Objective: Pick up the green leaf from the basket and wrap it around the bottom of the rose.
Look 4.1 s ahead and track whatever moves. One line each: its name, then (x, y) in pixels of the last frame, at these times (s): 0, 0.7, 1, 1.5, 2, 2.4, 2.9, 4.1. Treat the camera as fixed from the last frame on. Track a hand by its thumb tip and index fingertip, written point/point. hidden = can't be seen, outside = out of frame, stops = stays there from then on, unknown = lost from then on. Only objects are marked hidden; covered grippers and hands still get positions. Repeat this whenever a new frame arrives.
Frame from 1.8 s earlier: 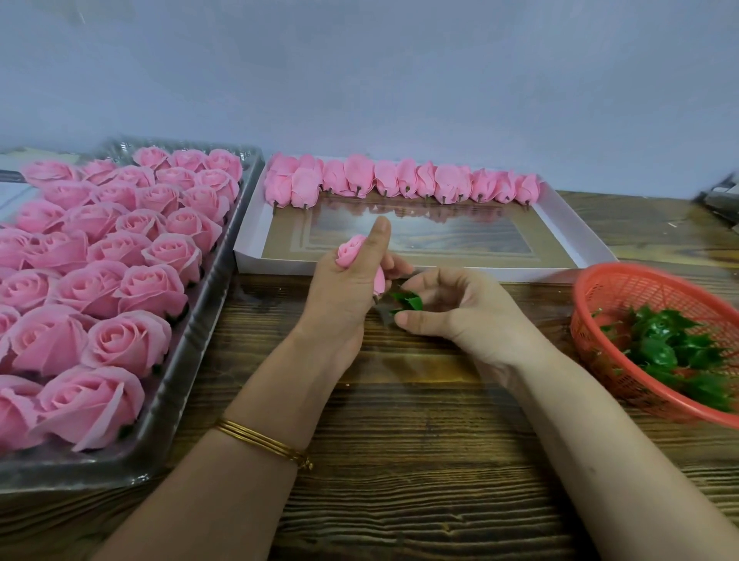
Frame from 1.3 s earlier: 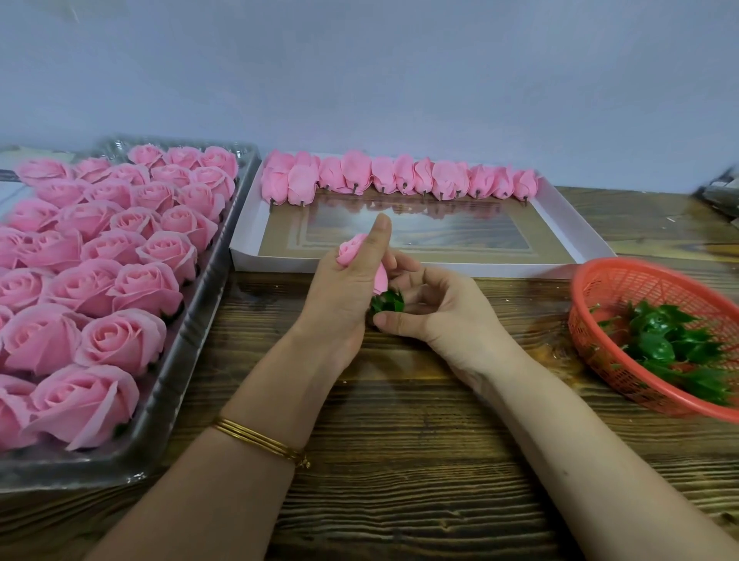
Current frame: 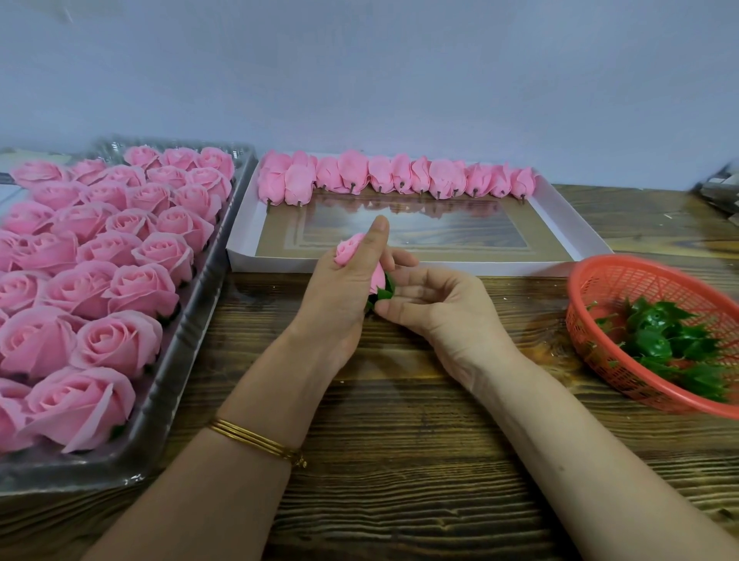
left hand: (386, 219)/(394, 267) (383, 216)/(392, 266) (381, 216)/(391, 266) (380, 216)/(391, 267) (380, 217)/(393, 270) (379, 216)/(392, 265) (379, 217)/(408, 248) (382, 221)/(418, 250)
right hand: (376, 315)/(382, 282) (370, 315)/(377, 288) (378, 311)/(370, 287) (378, 305)/(371, 286) (373, 305)/(375, 284) (382, 293)/(370, 280) (375, 298)/(371, 277) (385, 293)/(367, 280)

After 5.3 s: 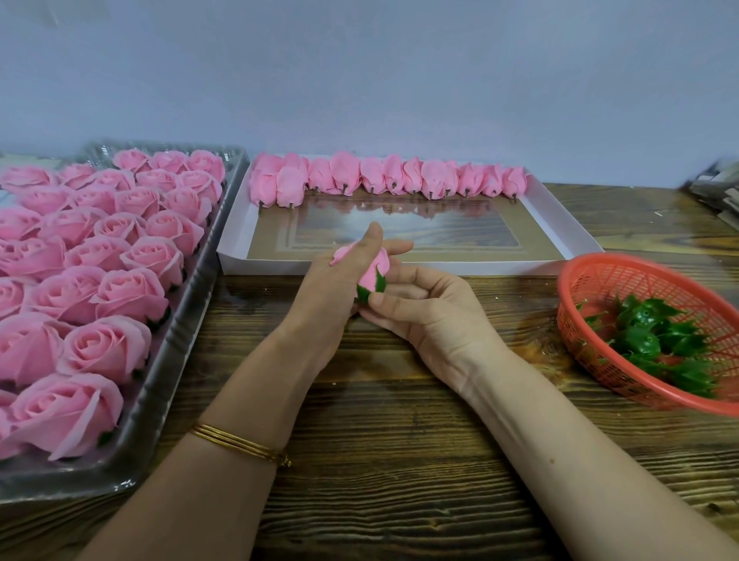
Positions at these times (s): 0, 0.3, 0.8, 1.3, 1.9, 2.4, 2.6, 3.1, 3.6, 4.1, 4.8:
pink artificial rose: (361, 263) (361, 262) (363, 263) (374, 273) (395, 253) (383, 260) (380, 262) (376, 260) (385, 268) (386, 280) (396, 283)
green plastic leaf calyx: (371, 289) (370, 290) (374, 288) (379, 298) (395, 273) (383, 282) (382, 284) hidden hidden hidden hidden
left hand: (377, 223)/(414, 246) (377, 226)/(408, 246) (379, 230)/(407, 248) (403, 246)/(423, 262) (425, 283)/(413, 271) (430, 285)/(410, 270) (429, 286)/(410, 271) (409, 269)/(412, 267) (415, 274)/(417, 274) (424, 282)/(423, 268) (428, 300)/(432, 305)
right hand: (371, 306)/(368, 280) (361, 308)/(370, 274) (361, 304)/(375, 268) (367, 320)/(362, 291) (381, 290)/(398, 269) (372, 297)/(415, 260) (373, 302)/(415, 261) (373, 300)/(409, 259) (411, 266)/(414, 239) (389, 274)/(391, 265) (378, 284)/(375, 262)

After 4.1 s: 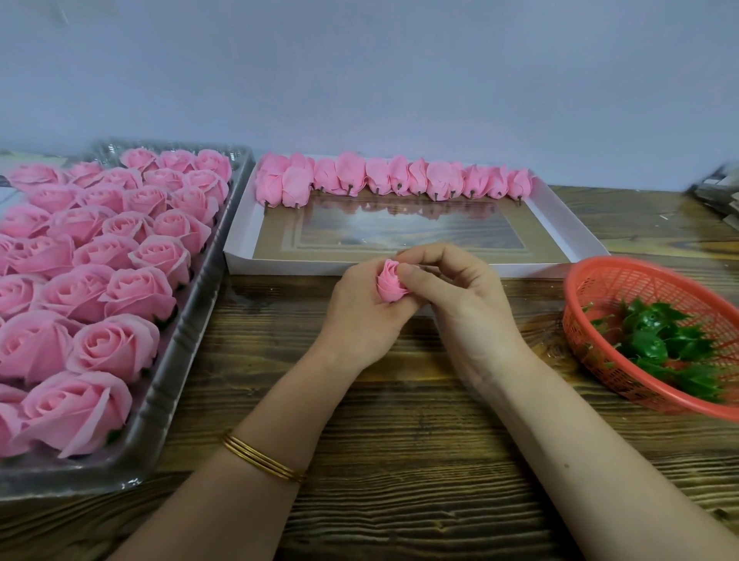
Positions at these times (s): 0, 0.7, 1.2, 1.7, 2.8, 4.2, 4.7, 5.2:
pink artificial rose: (393, 281) (403, 285) (396, 275) (395, 275) (408, 293) (401, 277) stops
left hand: (430, 283)/(429, 270) (435, 302)/(439, 307) (422, 293)/(419, 296) (418, 285)/(415, 289) (432, 326)/(426, 317) (433, 310)/(429, 297) (431, 308)/(434, 290) (430, 304)/(424, 289)
right hand: (395, 276)/(398, 266) (385, 285)/(382, 264) (372, 289)/(365, 245) (370, 274)/(371, 251) (400, 298)/(404, 277) (422, 260)/(405, 265) (416, 270)/(394, 274) (408, 274)/(415, 265)

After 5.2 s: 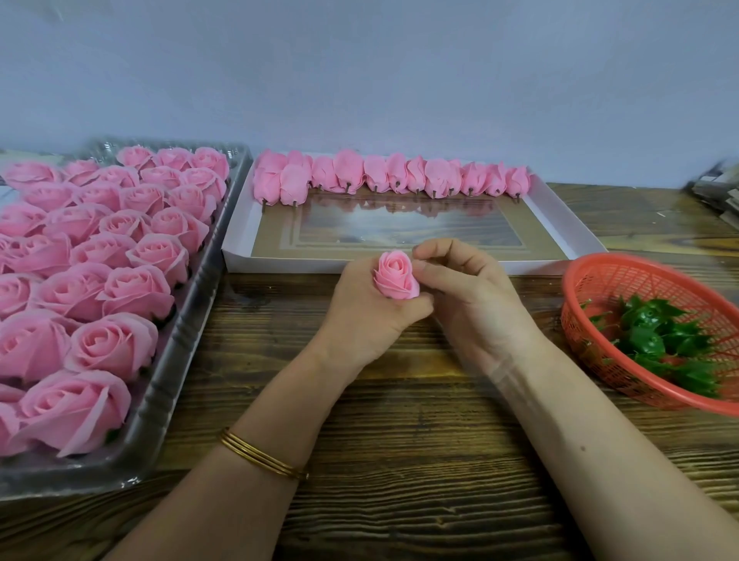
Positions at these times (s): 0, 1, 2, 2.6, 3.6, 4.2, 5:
pink artificial rose: (395, 275) (414, 286) (419, 290) (422, 294) (407, 275) (418, 294) (420, 282)
left hand: (429, 301)/(424, 286) (423, 282)/(433, 296) (438, 296)/(448, 308) (449, 325)/(452, 310) (447, 307)/(418, 266) (452, 324)/(422, 267) (452, 325)/(435, 277)
right hand: (408, 272)/(414, 262) (376, 271)/(368, 260) (365, 327)/(370, 261) (411, 296)/(405, 267) (398, 300)/(382, 254) (404, 288)/(411, 275) (401, 304)/(392, 276)

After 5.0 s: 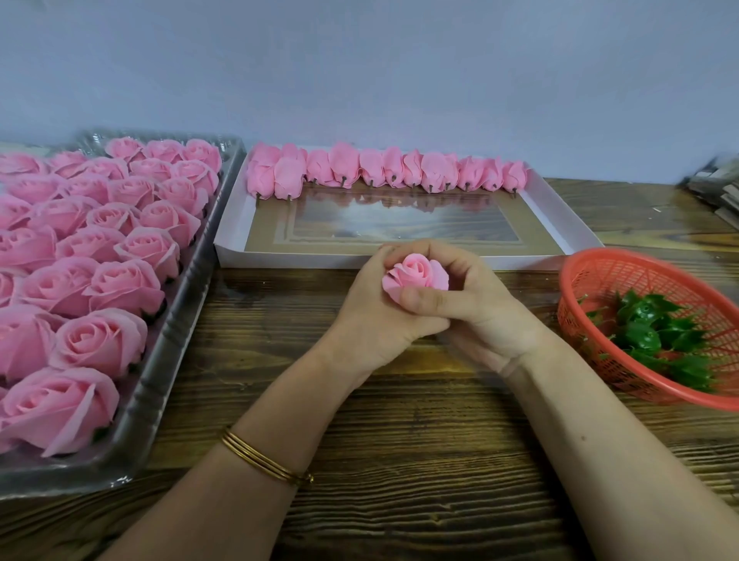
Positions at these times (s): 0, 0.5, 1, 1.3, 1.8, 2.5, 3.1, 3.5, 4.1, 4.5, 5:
pink artificial rose: (416, 276) (410, 276) (407, 273) (402, 271) (390, 266) (389, 263) (389, 264) (389, 261) (390, 260) (389, 264) (395, 272)
left hand: (448, 320)/(431, 272) (445, 307)/(422, 266) (452, 290)/(422, 264) (440, 289)/(435, 278) (428, 276)/(412, 279) (440, 269)/(418, 264) (427, 278)/(408, 255) (425, 276)/(404, 242) (416, 259)/(393, 241) (406, 266)/(394, 256) (410, 271)/(393, 256)
right hand: (397, 298)/(388, 270) (418, 239)/(393, 270) (419, 250)/(402, 262) (427, 282)/(411, 258) (412, 311)/(407, 287) (391, 315)/(375, 286) (380, 320)/(372, 277) (385, 314)/(377, 270) (387, 312)/(377, 268) (387, 316)/(376, 270) (381, 317)/(371, 272)

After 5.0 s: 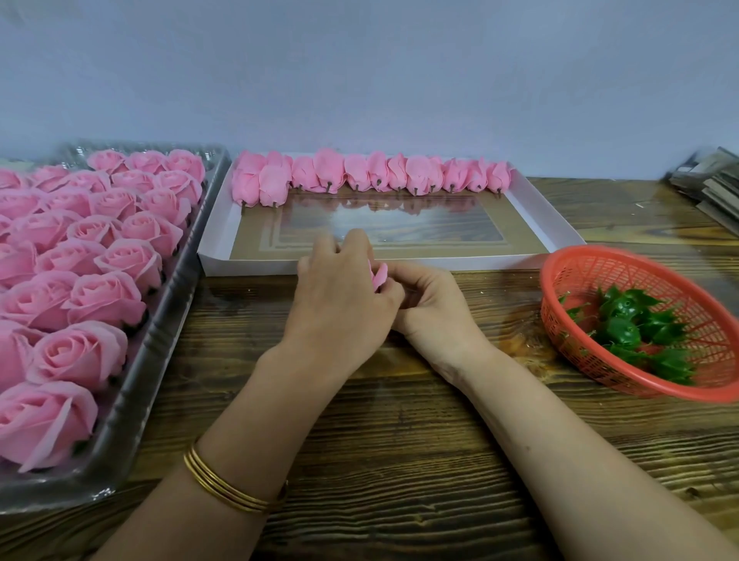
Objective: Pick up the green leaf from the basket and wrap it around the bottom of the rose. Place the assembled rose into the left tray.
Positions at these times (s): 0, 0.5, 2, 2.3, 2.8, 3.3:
pink artificial rose: (378, 275) (371, 279) (370, 257) (383, 230) (165, 35) (41, 76)
green plastic leaf calyx: hidden hidden hidden hidden (173, 84) (48, 117)
left hand: (392, 274)/(374, 260) (383, 273)/(367, 267) (376, 266)/(364, 269) (387, 237)/(371, 236) (184, 58)/(179, 64) (48, 95)/(40, 99)
right hand: (365, 321)/(354, 276) (359, 323)/(350, 282) (355, 320)/(354, 286) (365, 298)/(363, 270) (359, 301)/(351, 284) (358, 301)/(350, 284)

